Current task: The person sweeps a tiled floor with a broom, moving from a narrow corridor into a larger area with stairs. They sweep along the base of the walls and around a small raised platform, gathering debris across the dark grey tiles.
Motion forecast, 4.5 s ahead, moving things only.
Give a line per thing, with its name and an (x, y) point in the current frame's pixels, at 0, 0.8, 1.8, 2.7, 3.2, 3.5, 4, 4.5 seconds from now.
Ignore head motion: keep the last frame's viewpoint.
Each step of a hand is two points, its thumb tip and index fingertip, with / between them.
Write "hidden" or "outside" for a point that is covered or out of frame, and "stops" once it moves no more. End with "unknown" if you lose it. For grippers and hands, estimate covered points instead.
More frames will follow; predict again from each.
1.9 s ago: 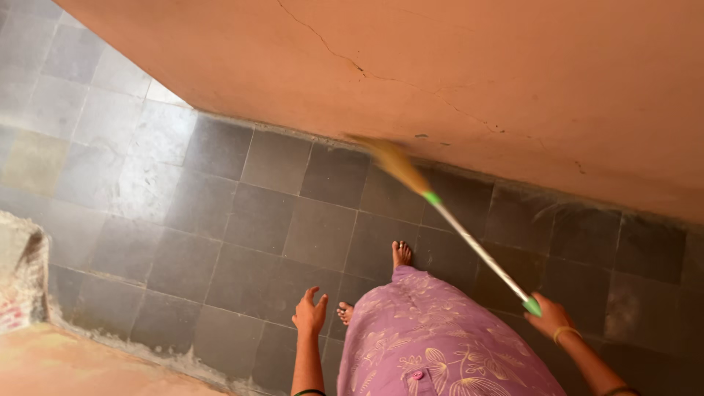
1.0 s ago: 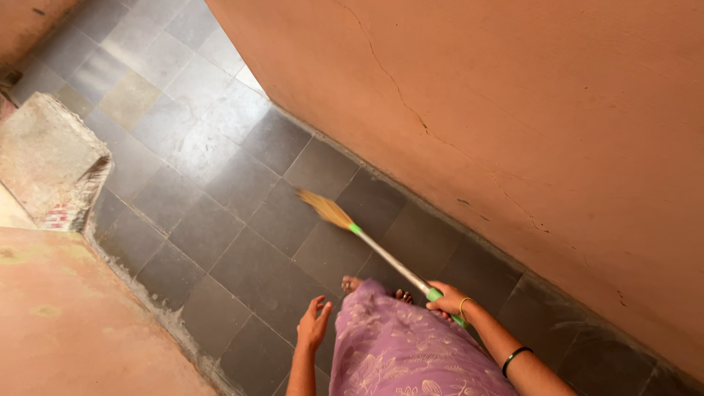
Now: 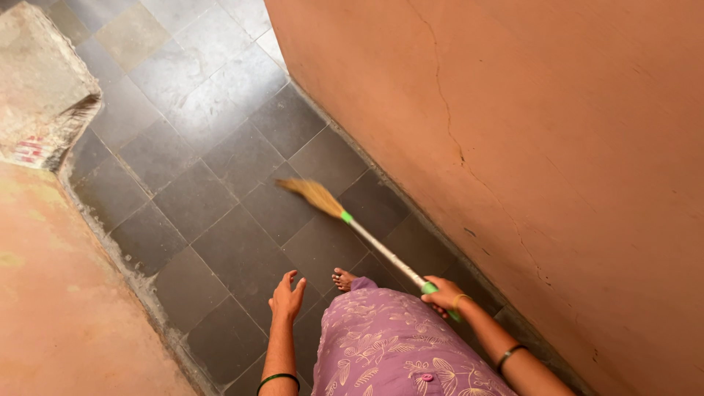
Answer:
grass broom with silver and green handle: (360, 230) (356, 218) (338, 114) (402, 142) (330, 60) (331, 123) (410, 173) (331, 96)
left hand: (304, 279)/(293, 270) (320, 288)/(308, 281) (407, 229)/(392, 231) (443, 223)/(433, 233) (439, 227)/(427, 236) stops
right hand: (424, 301)/(422, 279) (397, 269)/(400, 265) (427, 127)/(420, 124) (440, 101)/(441, 96) (428, 61)/(421, 52) (429, 89)/(421, 82) (434, 116)/(432, 116) (419, 82)/(411, 74)

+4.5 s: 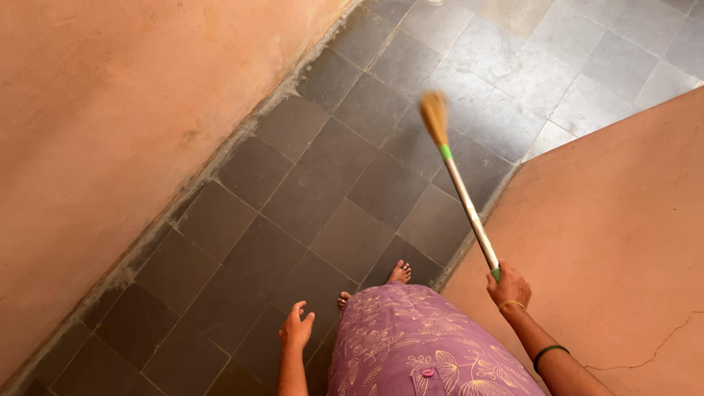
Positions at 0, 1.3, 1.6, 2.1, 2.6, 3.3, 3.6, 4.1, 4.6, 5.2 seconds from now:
grass broom with silver and green handle: (453, 173) (405, 199) (319, 264) (402, 234) (328, 207) (375, 199) (337, 180) (351, 253) (373, 155) (352, 216)
left hand: (313, 312)/(303, 300) (268, 290)/(261, 277) (255, 276)/(251, 264) (242, 291)/(238, 280) (246, 278)/(241, 266) (240, 282)/(229, 273) (230, 269)/(214, 260) (237, 263)/(223, 254) (243, 265)/(230, 258) (245, 271)/(233, 263)
right hand: (487, 275)/(497, 266) (454, 310)/(467, 294) (397, 302)/(401, 292) (442, 299)/(451, 294) (405, 292)/(411, 271) (415, 257)/(425, 254) (403, 265)/(410, 250) (425, 275)/(420, 271) (427, 239)/(435, 227) (420, 240)/(424, 232)

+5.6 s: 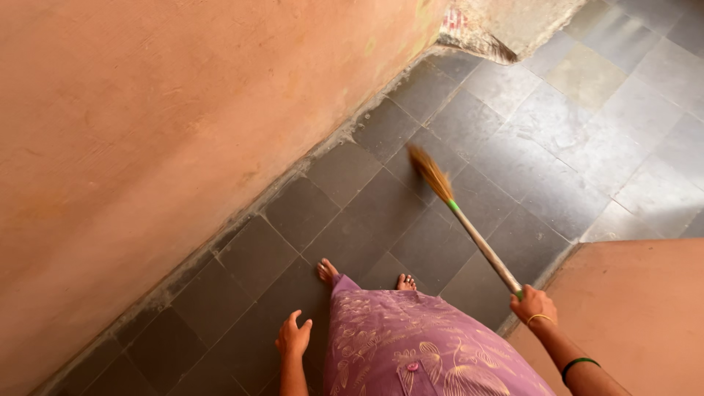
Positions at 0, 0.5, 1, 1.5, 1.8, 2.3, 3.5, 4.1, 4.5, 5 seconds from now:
grass broom with silver and green handle: (463, 220) (347, 267) (407, 228) (351, 244) (365, 273) (413, 206) (388, 222) (445, 188) (360, 193) (421, 158)
left hand: (310, 319)/(297, 309) (276, 296)/(261, 283) (249, 278)/(239, 267) (268, 255)/(268, 240) (267, 251)/(265, 238) (284, 238)/(284, 225) (304, 210)/(304, 199) (307, 189)/(305, 174) (308, 167)/(309, 153) (305, 156)/(306, 145)
right hand: (509, 294)/(520, 293) (423, 289)/(428, 283) (440, 292)/(450, 294) (409, 316)/(419, 312) (416, 323)/(419, 325) (422, 296)/(429, 304) (429, 295)/(439, 295) (455, 261)/(462, 266) (396, 245)/(400, 248) (414, 236)/(419, 239)

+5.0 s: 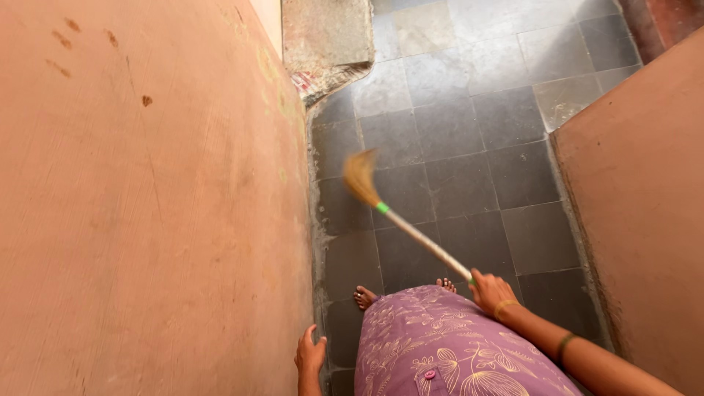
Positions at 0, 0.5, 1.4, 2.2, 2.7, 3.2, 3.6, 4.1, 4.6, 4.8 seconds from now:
grass broom with silver and green handle: (397, 220) (424, 269) (466, 232) (388, 257) (377, 213) (443, 185) (396, 203) (442, 174) (453, 275) (425, 323)
left hand: (326, 334)/(313, 321) (319, 320)/(309, 306) (305, 305)/(299, 289) (297, 297)/(292, 282) (301, 245)/(295, 231) (311, 237)/(306, 223) (315, 219)/(311, 205) (298, 184)/(299, 172) (283, 147)/(289, 137) (286, 137)/(294, 124)
right hand: (471, 285)/(475, 280) (490, 303)/(493, 298) (523, 291)/(526, 279) (449, 289)/(447, 283) (453, 277)/(453, 260) (488, 235)/(493, 227) (463, 257)/(464, 245) (469, 237)/(480, 230) (370, 366)/(387, 379) (340, 374)/(343, 386)

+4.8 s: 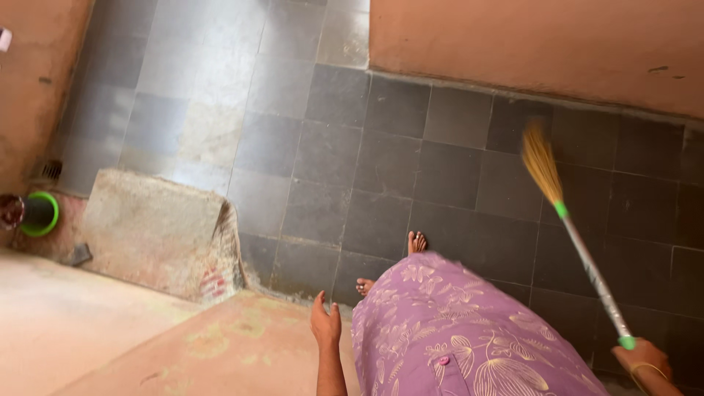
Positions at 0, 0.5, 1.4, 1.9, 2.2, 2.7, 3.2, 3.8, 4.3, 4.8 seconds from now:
grass broom with silver and green handle: (574, 235) (437, 251) (428, 248) (419, 181) (546, 236) (536, 237) (395, 172) (523, 232) (399, 191) (525, 209)
left hand: (335, 302)/(321, 288) (336, 294)/(325, 277) (337, 290)/(329, 274) (337, 287)/(330, 272) (341, 284)/(335, 270) (342, 268)/(335, 255) (332, 262)/(326, 248) (335, 252)/(330, 239) (335, 250)/(329, 237) (352, 242)/(345, 229)
right hand: (611, 342)/(621, 343) (467, 304)/(470, 297) (464, 303)/(466, 299) (477, 281)/(483, 258) (547, 343)/(566, 331) (522, 280)/(528, 283) (446, 233)/(446, 216) (550, 318)/(557, 304) (458, 254)/(462, 238) (581, 327)/(586, 321)

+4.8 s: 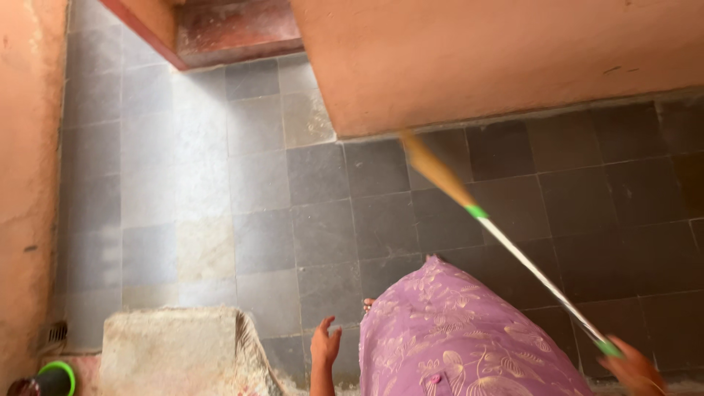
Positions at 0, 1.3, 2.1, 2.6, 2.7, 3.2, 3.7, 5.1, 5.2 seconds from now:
grass broom with silver and green handle: (499, 236) (433, 187) (355, 202) (368, 195) (350, 189) (368, 137) (303, 161) (382, 160) (397, 140)
left hand: (342, 324)/(332, 311) (358, 300)/(347, 291) (335, 304)/(324, 297) (330, 295)/(319, 290) (331, 287)/(319, 283) (377, 261)/(361, 265) (406, 229)/(393, 236) (415, 224)/(404, 233) (417, 223)/(405, 233)
right hand: (592, 349)/(594, 338) (521, 246)/(520, 228) (439, 235)/(434, 230) (420, 205)/(424, 205) (407, 198)/(409, 198) (420, 145)/(422, 143) (377, 135)/(374, 126) (413, 98)/(407, 95) (414, 86)/(412, 80)

